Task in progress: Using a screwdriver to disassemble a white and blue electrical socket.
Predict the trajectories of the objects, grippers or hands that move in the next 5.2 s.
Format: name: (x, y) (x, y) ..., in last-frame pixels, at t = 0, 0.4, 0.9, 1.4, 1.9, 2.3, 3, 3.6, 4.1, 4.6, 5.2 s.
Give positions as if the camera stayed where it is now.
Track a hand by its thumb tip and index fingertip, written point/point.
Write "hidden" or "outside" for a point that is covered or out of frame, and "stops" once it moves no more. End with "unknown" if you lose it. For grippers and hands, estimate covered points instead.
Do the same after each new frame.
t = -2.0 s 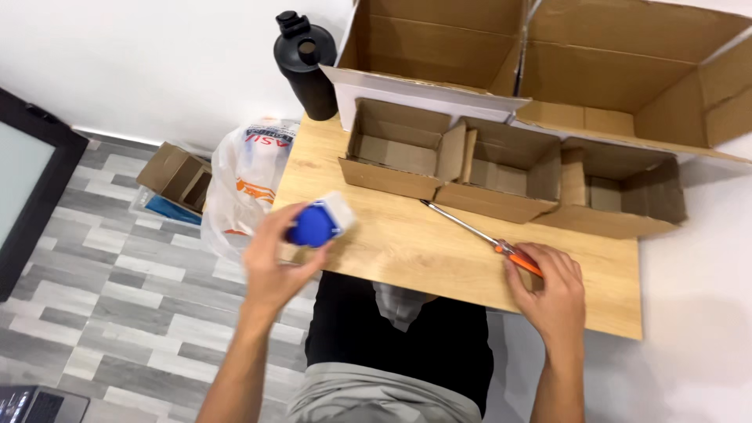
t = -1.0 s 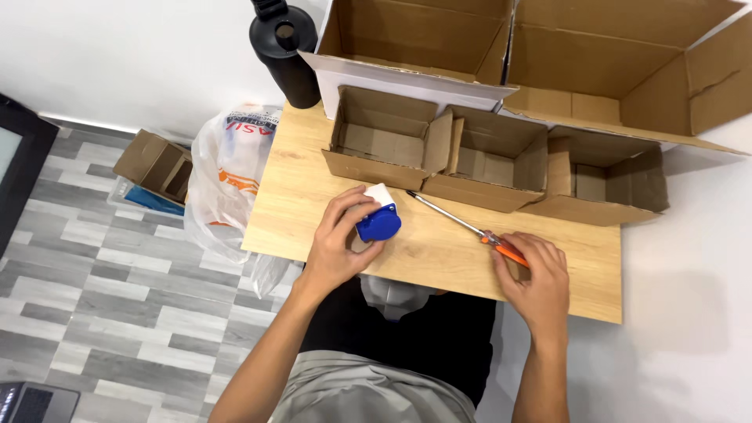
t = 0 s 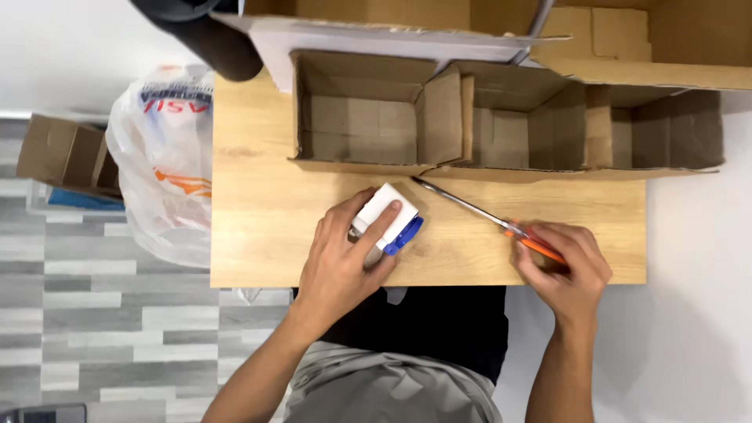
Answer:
white and blue electrical socket: (388, 221) (392, 222) (418, 217) (426, 220) (414, 231) (407, 232) (410, 225) (412, 231) stops
orange-handled screwdriver: (496, 221) (556, 263) (506, 283) (495, 283) (526, 255) (492, 228) (481, 215) stops
left hand: (389, 244)/(400, 204) (412, 247)/(396, 207) (438, 242)/(421, 200) (438, 258)/(428, 201) (424, 262)/(411, 197) (408, 259)/(389, 205) (416, 257)/(389, 200) (426, 261)/(395, 204) (425, 262)/(393, 207) stops
right hand: (517, 238)/(531, 232) (574, 301)/(570, 284) (543, 316)/(532, 292) (530, 313)/(526, 292) (549, 287)/(563, 268) (513, 251)/(522, 232) (489, 255)/(504, 235) (445, 260)/(446, 254) (449, 271)/(441, 283) (458, 259)/(449, 252) (449, 256)/(452, 240)

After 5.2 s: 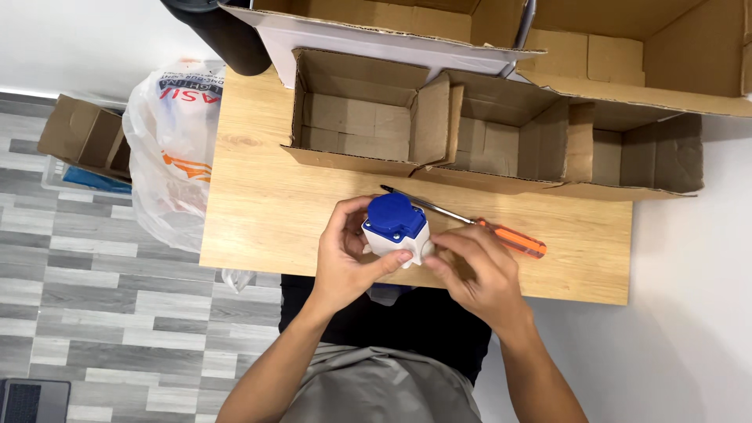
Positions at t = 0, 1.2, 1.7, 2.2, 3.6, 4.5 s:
white and blue electrical socket: (396, 229) (396, 227) (397, 229) (400, 233) (366, 228) (355, 224)
orange-handled screwdriver: (465, 220) (465, 220) (465, 220) (465, 220) (465, 220) (474, 238)
small white plastic cap: (427, 248) (426, 249) (428, 249) (523, 178) (465, 131) (465, 131)
left hand: (410, 257)/(377, 204) (412, 254)/(378, 202) (414, 256)/(376, 204) (423, 260)/(386, 206) (366, 259)/(339, 209) (370, 246)/(349, 195)
right hand: (428, 254)/(432, 238) (431, 252)/(426, 246) (427, 256)/(429, 242) (527, 186)/(537, 171) (499, 247)/(510, 232) (498, 269)/(501, 243)

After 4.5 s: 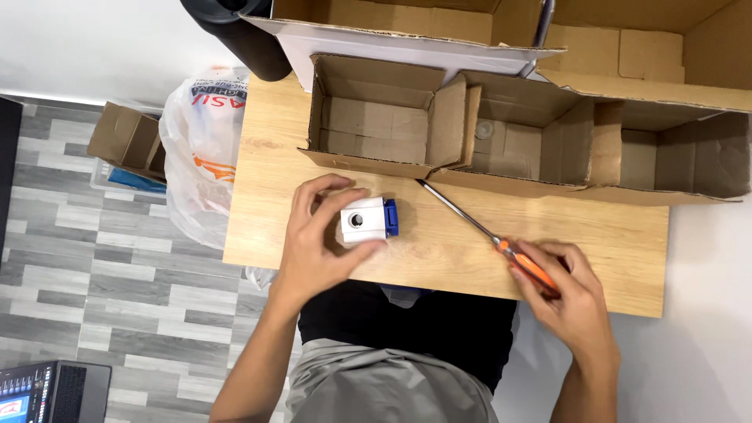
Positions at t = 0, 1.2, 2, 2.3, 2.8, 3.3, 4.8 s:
white and blue electrical socket: (369, 220) (369, 204) stops
orange-handled screwdriver: (492, 237) (458, 291) (455, 294) (456, 294) (453, 297) (459, 293) (463, 289)
right hand: (517, 270)/(521, 242) (491, 327)/(485, 300) (494, 328)/(482, 299) (485, 333)/(486, 304) (491, 324)/(471, 310) (481, 325)/(490, 304) (514, 310)/(492, 287)

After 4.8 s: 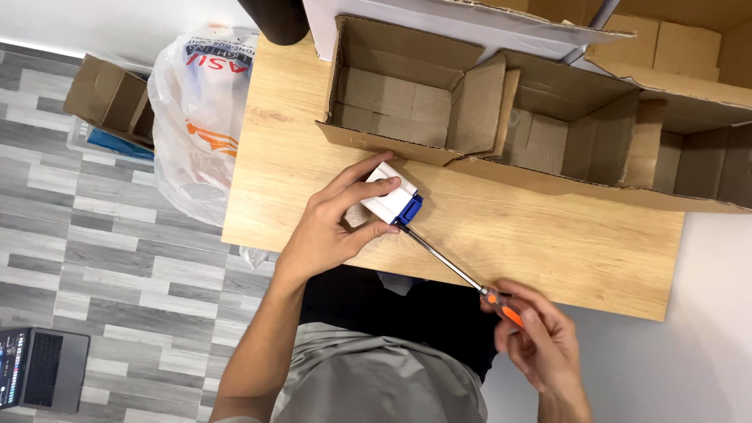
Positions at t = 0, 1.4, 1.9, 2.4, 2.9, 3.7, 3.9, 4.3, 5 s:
right hand: (523, 309)/(500, 283) (516, 314)/(495, 300) (498, 322)/(521, 307) (502, 320)/(520, 300) (528, 317)/(512, 299) (538, 316)/(516, 299) (532, 316)/(525, 298) (511, 326)/(522, 333) (506, 329)/(522, 308)

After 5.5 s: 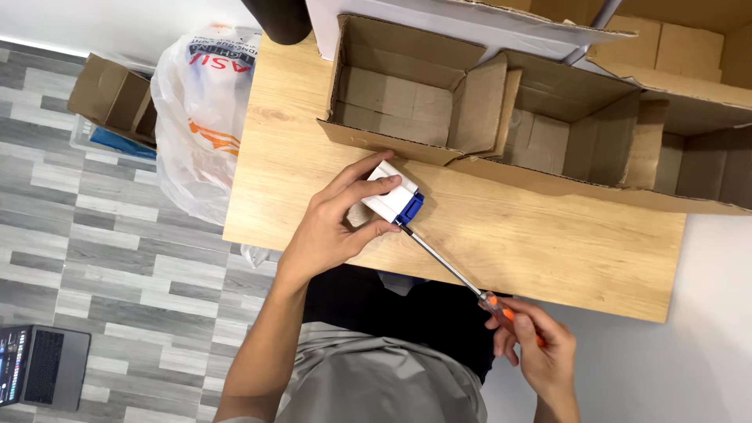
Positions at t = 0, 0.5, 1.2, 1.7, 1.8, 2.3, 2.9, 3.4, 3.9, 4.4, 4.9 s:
white and blue electrical socket: (392, 194) (395, 194) (396, 196) (397, 198) (397, 198) (397, 198) (399, 199) (404, 211) (402, 200) (406, 206) (405, 207)
orange-handled screwdriver: (476, 291) (480, 290) (494, 291) (502, 300) (503, 301) (528, 289) (534, 285) (524, 287) (516, 286) (503, 292) (500, 294)
small metal screw: (399, 226) (402, 226) (404, 228) (417, 247) (417, 249) (407, 178) (394, 79) stops
left hand: (399, 224)/(399, 180) (401, 226)/(401, 181) (402, 224)/(401, 181) (420, 259)/(432, 245) (412, 253)/(423, 256) (402, 133)/(412, 133) (398, 230)/(403, 188) (395, 218)/(402, 201) (405, 202)/(405, 169) (406, 236)/(422, 187) (410, 240)/(420, 189)
right hand: (520, 316)/(499, 302) (501, 330)/(516, 310) (526, 331)/(541, 313) (544, 337)/(549, 315) (546, 340)/(550, 315) (563, 331)/(568, 312) (577, 323)/(568, 308) (574, 331)/(564, 310) (565, 327)/(556, 306) (551, 325)/(547, 309) (548, 326)/(544, 310)

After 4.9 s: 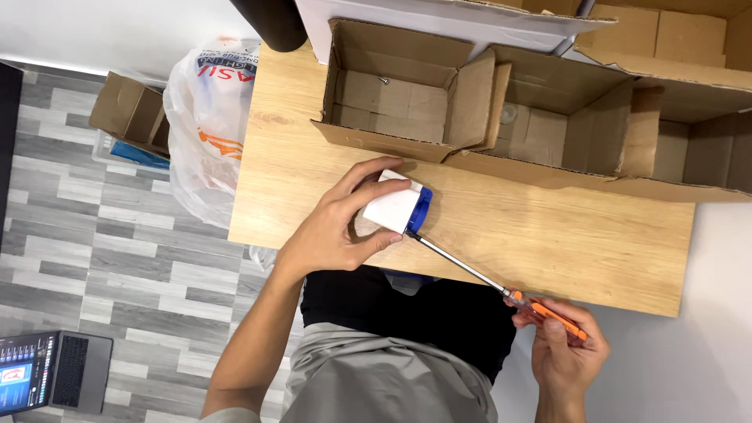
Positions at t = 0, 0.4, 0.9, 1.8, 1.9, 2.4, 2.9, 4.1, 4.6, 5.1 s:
right hand: (550, 320)/(547, 304) (554, 319)/(547, 305) (548, 326)/(537, 309) (522, 328)/(532, 313) (554, 306)/(534, 280) (531, 319)/(541, 307) (553, 303)/(551, 292) (548, 311)/(560, 296) (556, 310)/(563, 293) (589, 297)/(553, 291)

